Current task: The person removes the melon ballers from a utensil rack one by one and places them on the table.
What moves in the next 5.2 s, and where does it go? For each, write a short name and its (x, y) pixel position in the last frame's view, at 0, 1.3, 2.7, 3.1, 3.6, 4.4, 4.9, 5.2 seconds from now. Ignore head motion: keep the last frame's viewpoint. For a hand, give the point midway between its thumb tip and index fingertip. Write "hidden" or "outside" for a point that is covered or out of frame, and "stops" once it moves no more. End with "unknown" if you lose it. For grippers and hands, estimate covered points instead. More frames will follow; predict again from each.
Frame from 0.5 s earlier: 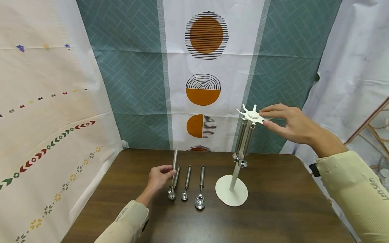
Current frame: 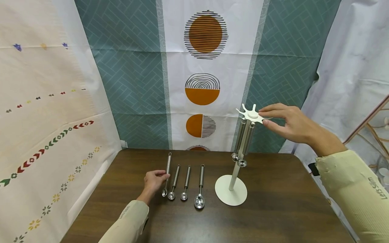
steel melon baller with round scoop: (239, 140) (239, 140) (239, 140) (239, 140) (239, 139) (237, 140) (227, 139) (219, 142)
left hand: (165, 175) (163, 180) (208, 150) (224, 145) (236, 143) (238, 143) (226, 141) (218, 142)

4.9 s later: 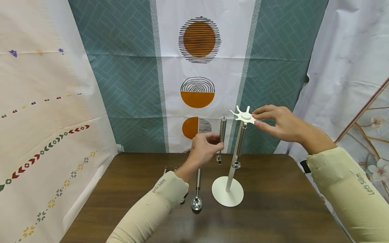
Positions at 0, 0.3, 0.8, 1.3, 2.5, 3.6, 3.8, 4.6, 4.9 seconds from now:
steel melon baller with round scoop: (221, 140) (213, 143) (199, 142) (193, 144) (175, 163) (154, 178) (153, 180) (152, 183) (152, 183)
left hand: (221, 141) (213, 143) (202, 141) (193, 144) (173, 161) (152, 175) (151, 177) (150, 180) (150, 180)

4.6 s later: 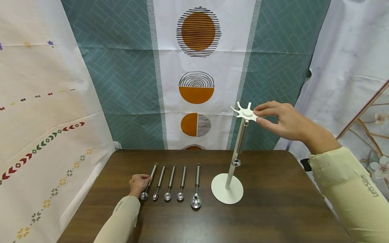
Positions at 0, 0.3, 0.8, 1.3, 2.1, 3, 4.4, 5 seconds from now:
steel melon baller with round scoop: (241, 143) (241, 143) (241, 143) (241, 143) (241, 143) (239, 142) (200, 148) (179, 150)
left hand: (148, 178) (149, 179) (152, 174) (170, 166) (205, 153) (239, 144) (201, 146) (179, 150)

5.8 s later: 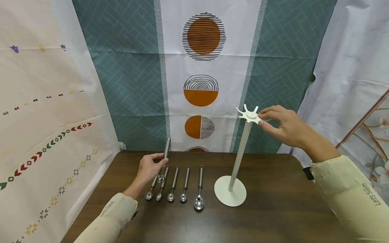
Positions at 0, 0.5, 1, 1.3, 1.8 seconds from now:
steel melon baller with round scoop: (165, 160) (157, 164) (149, 170) (147, 174) (146, 180)
left hand: (165, 158) (156, 164) (147, 170) (145, 174) (144, 179)

